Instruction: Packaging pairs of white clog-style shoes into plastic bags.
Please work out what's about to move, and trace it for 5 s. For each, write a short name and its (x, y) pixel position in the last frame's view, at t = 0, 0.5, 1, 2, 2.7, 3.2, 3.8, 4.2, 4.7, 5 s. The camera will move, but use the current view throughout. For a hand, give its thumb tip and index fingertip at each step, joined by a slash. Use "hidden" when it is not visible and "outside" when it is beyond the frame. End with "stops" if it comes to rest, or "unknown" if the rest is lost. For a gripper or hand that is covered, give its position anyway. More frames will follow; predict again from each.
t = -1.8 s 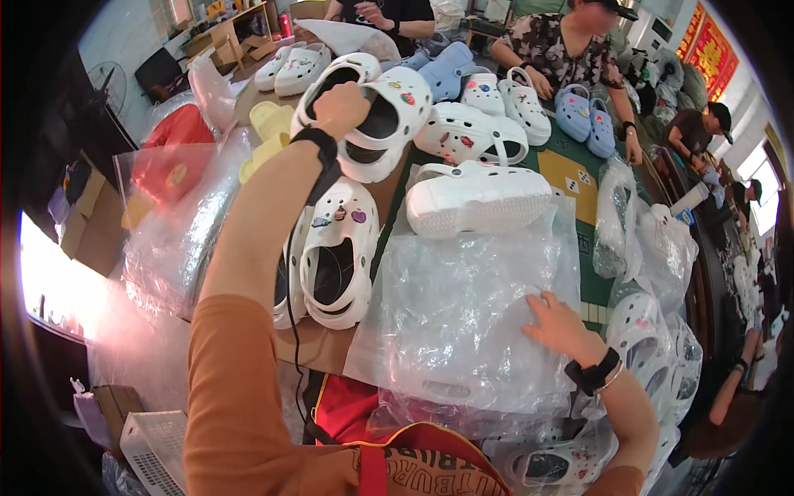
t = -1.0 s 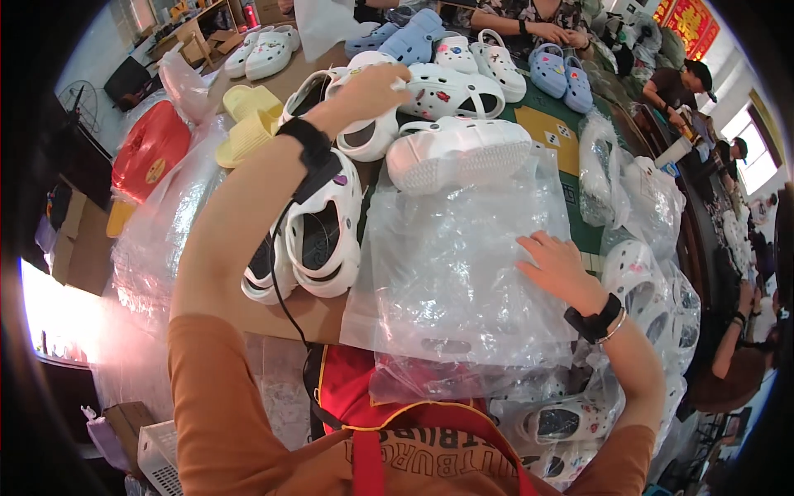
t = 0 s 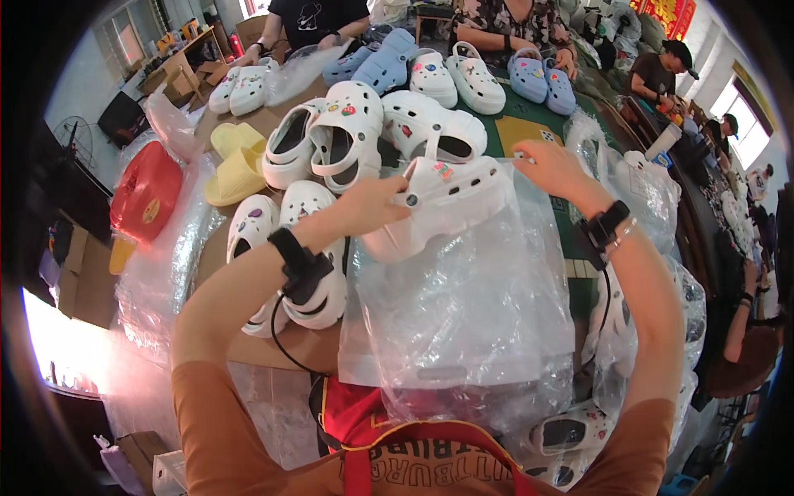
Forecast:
white clog with red charms: (440, 205) (439, 201) (439, 193) (423, 133) (428, 167) (417, 164) (358, 223) (293, 295) (350, 310) (388, 318)
white clog with red charms: (434, 126) (424, 124) (498, 90) (519, 183) (486, 201) (476, 195) (385, 150) (389, 223) (326, 228) (340, 262)
clear plastic bag: (471, 316) (471, 316) (471, 316) (471, 316) (471, 316) (471, 316) (475, 284) (468, 283) (464, 264) (473, 260)
left hand: (407, 217)/(403, 189) (421, 233)/(419, 209) (391, 209)/(397, 183) (414, 149)/(404, 130) (444, 190)/(434, 178) (450, 185)/(435, 176) (336, 138)/(342, 130) (334, 204)/(335, 174) (283, 293)/(293, 262) (305, 351)/(321, 320)
right hand: (518, 166)/(519, 151) (467, 151)/(458, 113) (538, 133)/(532, 121) (521, 215)/(522, 200) (470, 236)/(478, 234) (487, 363)/(472, 322) (496, 264)/(497, 233) (497, 267)/(489, 232) (545, 311)/(535, 306) (548, 299)/(535, 285)

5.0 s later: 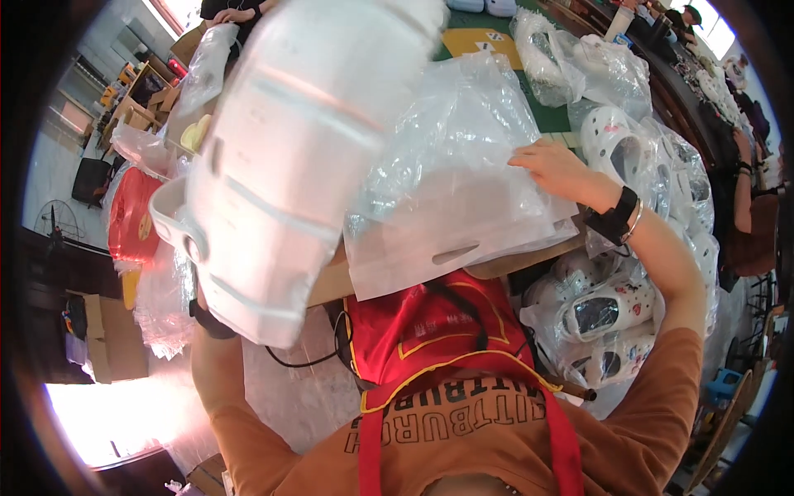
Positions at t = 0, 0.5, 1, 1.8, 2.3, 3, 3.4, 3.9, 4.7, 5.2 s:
white clog with red charms: (359, 198) (429, 190) (367, 180) (377, 166) (365, 122) (369, 132) (372, 134) (405, 132) (395, 117) (395, 120)
white clog with red charms: (304, 161) (479, 292) (439, 219) (448, 203) (432, 160) (444, 155) (442, 167) (467, 166) (463, 140) (463, 146)
clear plastic bag: (447, 155) (427, 129) (429, 118) (422, 123) (422, 98) (414, 163) (413, 171) (430, 182) (433, 153) (440, 158)
left hand: (290, 255)/(299, 219) (408, 301)/(430, 279) (396, 213)/(390, 208) (408, 195)/(395, 188) (386, 175)/(383, 168) (404, 173)/(396, 163) (395, 184)/(388, 158) (405, 231)/(402, 200) (439, 143)/(417, 120) (423, 172)/(426, 152)
right hand: (532, 173)/(514, 162) (520, 153)/(495, 105) (517, 187)/(463, 134) (471, 213)/(401, 192) (486, 236)/(435, 222) (435, 330)/(368, 337) (489, 229)/(438, 162) (344, 211)/(342, 207) (469, 294)/(444, 241) (522, 248)/(518, 232)

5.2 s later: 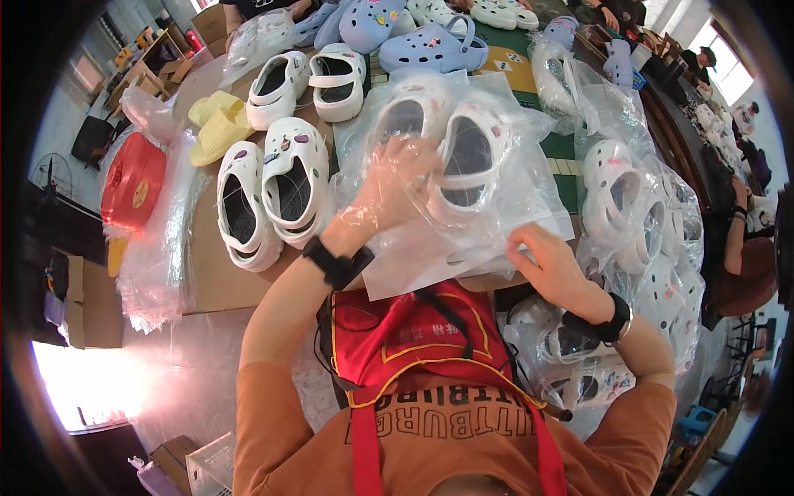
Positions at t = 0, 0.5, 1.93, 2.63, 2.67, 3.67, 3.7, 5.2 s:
white clog with red charms: (406, 124) (409, 135) (409, 135) (409, 135) (409, 135) (401, 135) (399, 135) (414, 140)
white clog with red charms: (469, 159) (484, 150) (484, 150) (484, 150) (484, 150) (478, 149) (478, 150) (485, 162)
clear plastic bag: (447, 167) (439, 166) (459, 155) (467, 168) (464, 169) (464, 155) (464, 155) (458, 159)
left hand: (429, 179)/(435, 159) (450, 216)/(445, 174) (364, 219)/(368, 162) (328, 215)/(347, 194) (335, 217)/(355, 201) (434, 230)/(443, 170) (433, 233)/(446, 175) (440, 244)/(445, 242)
right hand: (516, 266)/(514, 249) (499, 279)/(506, 272) (517, 238)/(522, 222) (545, 234)/(536, 231) (548, 241)/(538, 238) (454, 231)/(448, 217) (452, 229)/(446, 215) (442, 196)/(403, 228)

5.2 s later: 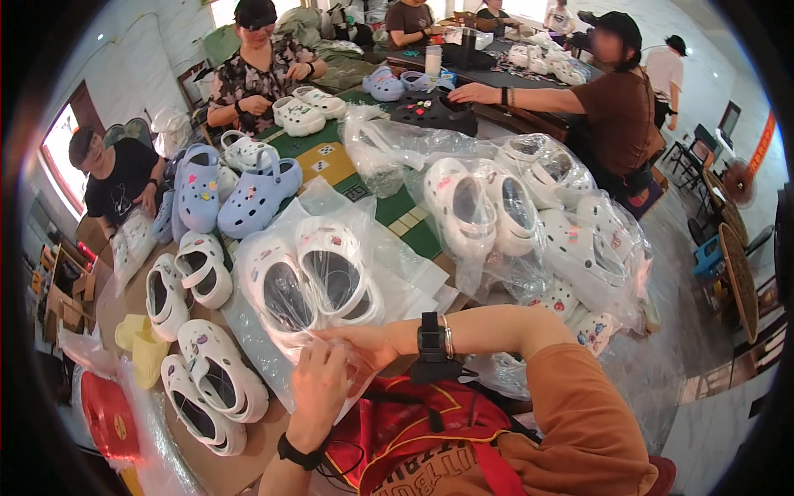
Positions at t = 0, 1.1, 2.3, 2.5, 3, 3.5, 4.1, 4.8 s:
white clog with red charms: (278, 291) (400, 103) hidden hidden hidden hidden hidden hidden
white clog with red charms: (337, 273) (475, 98) hidden hidden hidden hidden hidden hidden
clear plastic bag: (310, 291) (432, 117) hidden hidden hidden hidden hidden hidden
frosted plastic bag with printed label: hidden hidden (441, 153) (441, 153) (415, 148) (401, 109) (308, 343) (331, 396)
frosted plastic bag with printed label: hidden hidden hidden hidden hidden (367, 40) (279, 229) (280, 250)
left hand: (340, 363)/(340, 360) (360, 381)/(371, 359) (372, 381)/(377, 359) (367, 388)/(369, 364) (358, 395)/(355, 370) (359, 398)/(356, 370) (312, 399)/(296, 391) (307, 437)/(303, 423)
right hand: (316, 327)/(310, 366) (431, 139)/(420, 144) (477, 143)/(479, 138) (424, 182)/(418, 172) (441, 183)/(436, 177) (429, 85)/(422, 73) (405, 381)/(365, 388) (306, 238)/(287, 225)

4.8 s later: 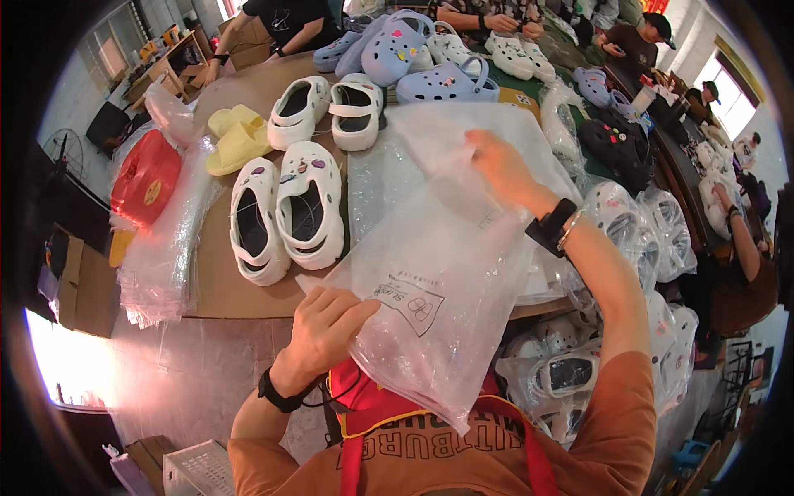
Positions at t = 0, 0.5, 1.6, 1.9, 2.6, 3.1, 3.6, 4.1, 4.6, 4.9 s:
frosted plastic bag with printed label: (428, 298) (416, 268) (442, 249) (432, 258) (418, 264) stops
frosted plastic bag with printed label: (459, 143) (477, 105) (485, 161) (476, 164) (479, 142) (411, 209) (453, 180) (400, 192) (400, 183) (397, 168)
left hand: (358, 318)/(371, 303) (359, 311)/(368, 295) (426, 269)/(444, 237) (424, 324)/(445, 278) (444, 288)/(456, 240) (383, 264)/(369, 209) (374, 284)/(419, 269) (357, 248)/(373, 204) (274, 218)/(258, 223) (288, 208)/(263, 204)
right hand: (480, 151)/(472, 129) (550, 137)/(538, 129) (586, 147)/(584, 155) (594, 138)/(588, 147) (579, 134)/(610, 96) (404, 291)/(386, 258) (486, 225)/(485, 191) (494, 254)/(473, 237) (507, 220)/(486, 196) (499, 202)/(490, 182)

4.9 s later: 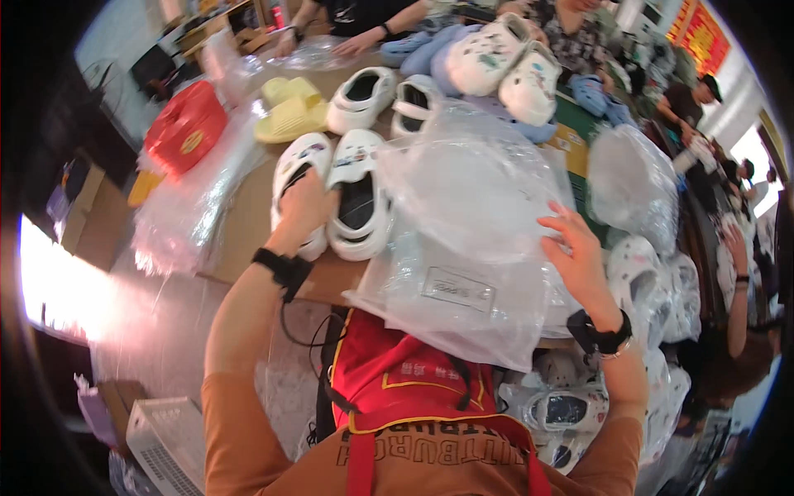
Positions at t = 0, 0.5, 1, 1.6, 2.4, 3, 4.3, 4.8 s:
frosted plastic bag with printed label: (471, 186) (486, 176) (497, 164) (513, 200) (498, 209) (489, 204) (476, 256) (472, 258)
pair of white clogs with purple charms: (331, 195) (286, 198) (450, 289) (437, 249) (446, 254) (445, 236) (474, 237) (474, 234)
left hand: (338, 193)/(312, 182) (260, 218)/(271, 200) (400, 279)/(428, 243) (441, 245)/(421, 236) (379, 217)/(384, 202) (375, 185)/(375, 190) (361, 288)/(368, 267) (379, 268)/(383, 229)
right hand: (550, 241)/(546, 220) (550, 225)/(564, 181) (535, 248)/(552, 184) (523, 280)/(513, 235) (504, 306)/(512, 295) (518, 272)/(515, 268) (553, 328)/(530, 325) (489, 301)/(461, 307)

